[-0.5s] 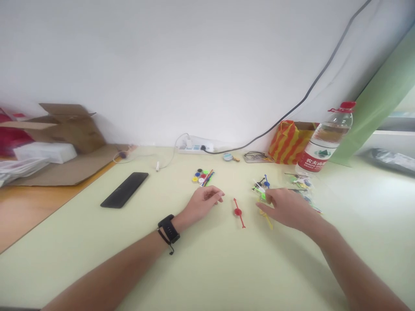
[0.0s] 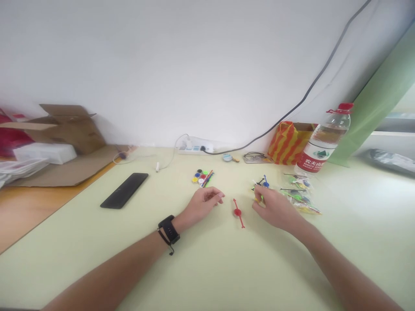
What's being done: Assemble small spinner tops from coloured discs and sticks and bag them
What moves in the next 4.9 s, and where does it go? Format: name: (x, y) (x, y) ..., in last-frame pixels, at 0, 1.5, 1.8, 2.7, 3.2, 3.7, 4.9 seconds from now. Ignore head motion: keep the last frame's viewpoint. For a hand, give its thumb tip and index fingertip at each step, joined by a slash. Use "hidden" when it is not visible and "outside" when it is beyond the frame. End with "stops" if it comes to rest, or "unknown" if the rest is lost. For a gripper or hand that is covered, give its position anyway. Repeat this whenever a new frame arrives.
red spinner top: (237, 213) (237, 213) (237, 213) (234, 198) (233, 192) (239, 192) (226, 192)
yellow spinner top: (261, 205) (247, 193) (238, 171) (237, 188) (236, 188) (235, 188) (235, 192)
blue spinner top: (266, 184) (266, 184) (262, 183) (255, 182) (243, 184) stops
black spinner top: (259, 183) (259, 183) (257, 182) (251, 180) (244, 188) (247, 189) (243, 190)
left hand: (225, 194)/(224, 201) (226, 196)/(225, 203) (225, 196)/(226, 202) (240, 224)/(242, 209) (240, 198)/(243, 178) (241, 195)/(240, 188) (227, 175)/(225, 173)
right hand: (259, 205)/(262, 204) (247, 196)/(250, 200) (240, 179)/(241, 182) (249, 182)/(253, 187) (265, 207)/(248, 179) (250, 199)/(246, 190) unknown

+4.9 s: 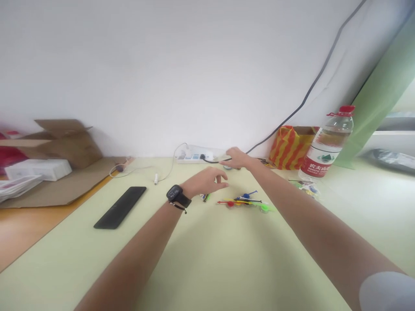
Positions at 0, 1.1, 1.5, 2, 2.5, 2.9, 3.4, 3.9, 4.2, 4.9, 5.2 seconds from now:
clear plastic zip bag: hidden (242, 191) (236, 188) (235, 157) (207, 146) (205, 148) (217, 177) (224, 187) stops
left hand: (231, 185)/(228, 183) (235, 181)/(233, 176) (231, 178)/(231, 172) (223, 166)/(220, 168) (200, 146)/(198, 151) (195, 148)/(194, 152) (220, 172)/(218, 175) (227, 182)/(229, 182) (226, 179)/(232, 177) (226, 184)/(230, 178) (225, 180)/(233, 176)

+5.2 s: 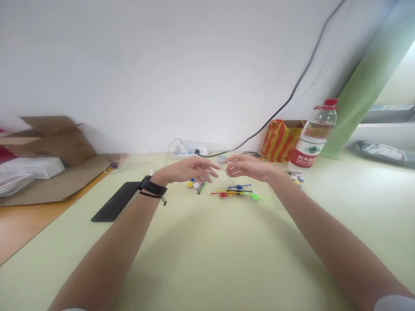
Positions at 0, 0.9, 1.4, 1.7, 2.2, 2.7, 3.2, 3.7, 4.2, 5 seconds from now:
clear plastic zip bag: (217, 176) (217, 177) (214, 176) (217, 175) (220, 177) (225, 179) (227, 179) stops
left hand: (215, 172)/(223, 169) (214, 173)/(223, 168) (212, 170)/(213, 166) (214, 171)/(218, 169) (221, 175)/(230, 171) (209, 175)/(209, 175) (208, 174)/(208, 175) (207, 172)/(206, 174) (212, 179)/(211, 180) (210, 178)/(208, 181)
right hand: (228, 165)/(225, 164) (227, 177)/(223, 171) (230, 163)/(227, 162) (231, 162)/(223, 168) (230, 185)/(210, 181) (240, 176)/(215, 173) (251, 171)/(211, 171) (257, 170)/(212, 174) (260, 154)/(217, 163) (258, 154)/(215, 167)

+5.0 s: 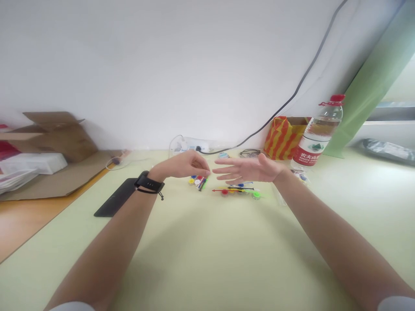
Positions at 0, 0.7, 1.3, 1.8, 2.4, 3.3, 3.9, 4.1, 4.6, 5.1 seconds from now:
blue spinner top: (241, 185) (241, 185) (241, 185) (241, 185) (241, 185) (242, 151) (224, 171) (213, 178) (204, 183) (203, 183)
white spinner top: hidden hidden hidden hidden hidden (233, 186) hidden hidden hidden (239, 161)
clear plastic zip bag: (231, 175) (230, 174) (230, 165) (229, 168) (212, 171) (211, 172) (215, 173) (215, 172) (212, 173) (212, 173)
left hand: (211, 175)/(209, 178) (212, 175)/(208, 178) (232, 173)/(234, 142) (226, 179)/(235, 152) (209, 178)/(213, 158) (209, 172)/(216, 159) (220, 172)/(228, 164) (219, 172)/(227, 164) (217, 173)/(225, 165) (216, 171)/(225, 166)
right hand: (261, 151)/(217, 164) (261, 149)/(217, 163) (241, 137)/(219, 158) (234, 140)/(217, 160) (247, 176)/(247, 177) (252, 149)/(250, 151) (231, 164)/(230, 164) (234, 158)/(232, 159) (234, 190)/(230, 188) (249, 164)/(250, 166)

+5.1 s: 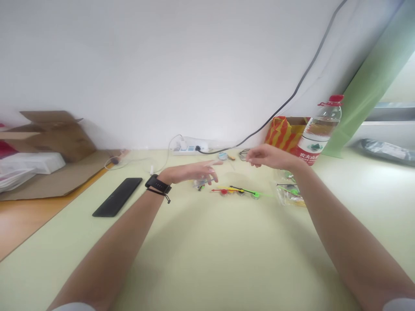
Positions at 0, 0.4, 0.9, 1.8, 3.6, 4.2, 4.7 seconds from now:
white spinner top: (239, 161) (245, 150) (219, 171) (213, 178) (211, 176) (213, 178) (214, 179)
black spinner top: (241, 191) (241, 191) (241, 191) (241, 191) (250, 153) (232, 159) (209, 183)
green spinner top: (257, 195) (257, 195) (257, 195) (257, 195) (265, 155) hidden hidden
left hand: (215, 171)/(225, 166) (216, 170)/(225, 164) (220, 169)/(232, 166) (207, 153)/(227, 168) (215, 159)/(216, 180) (218, 161)/(218, 182) (217, 159)/(220, 181)
right hand: (248, 163)/(249, 166) (257, 145)/(257, 147) (233, 167)/(229, 168) (239, 161)/(235, 158) (259, 149)/(257, 150) (241, 151)/(241, 151) (234, 145)/(225, 159)

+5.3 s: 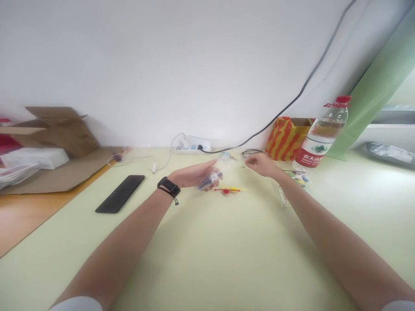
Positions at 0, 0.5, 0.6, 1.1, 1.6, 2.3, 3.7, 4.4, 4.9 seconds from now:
red spinner top: (226, 191) (226, 191) (226, 191) (226, 191) (226, 191) (226, 191) (245, 164) (223, 194) hidden
yellow spinner top: (231, 189) (231, 189) (231, 189) (231, 189) (231, 189) (231, 189) (251, 160) (227, 196) (231, 192)
white spinner top: (214, 177) (214, 177) (215, 177) (218, 180) hidden hidden (219, 196) (217, 198) hidden
green spinner top: hidden (248, 154) (238, 159) (219, 173) (215, 180) (218, 157) (230, 200) stops
clear plastic zip bag: (216, 171) (216, 171) (216, 172) (216, 173) (217, 172) (213, 141) (224, 197) stops
left hand: (217, 157)/(220, 180) (219, 159)/(221, 182) (220, 159)/(221, 182) (227, 161)/(224, 177) (229, 161)/(228, 178) (231, 168)/(233, 156) (230, 207)/(227, 196) (231, 206)/(229, 200) (229, 198)/(228, 192)
right hand: (246, 165)/(246, 166) (256, 147)/(255, 147) (246, 154)/(246, 154) (228, 166)/(233, 163) (232, 163)/(228, 176) (241, 184)/(237, 182) (253, 159)/(251, 163) (235, 171)/(238, 175) (236, 186)/(230, 177)

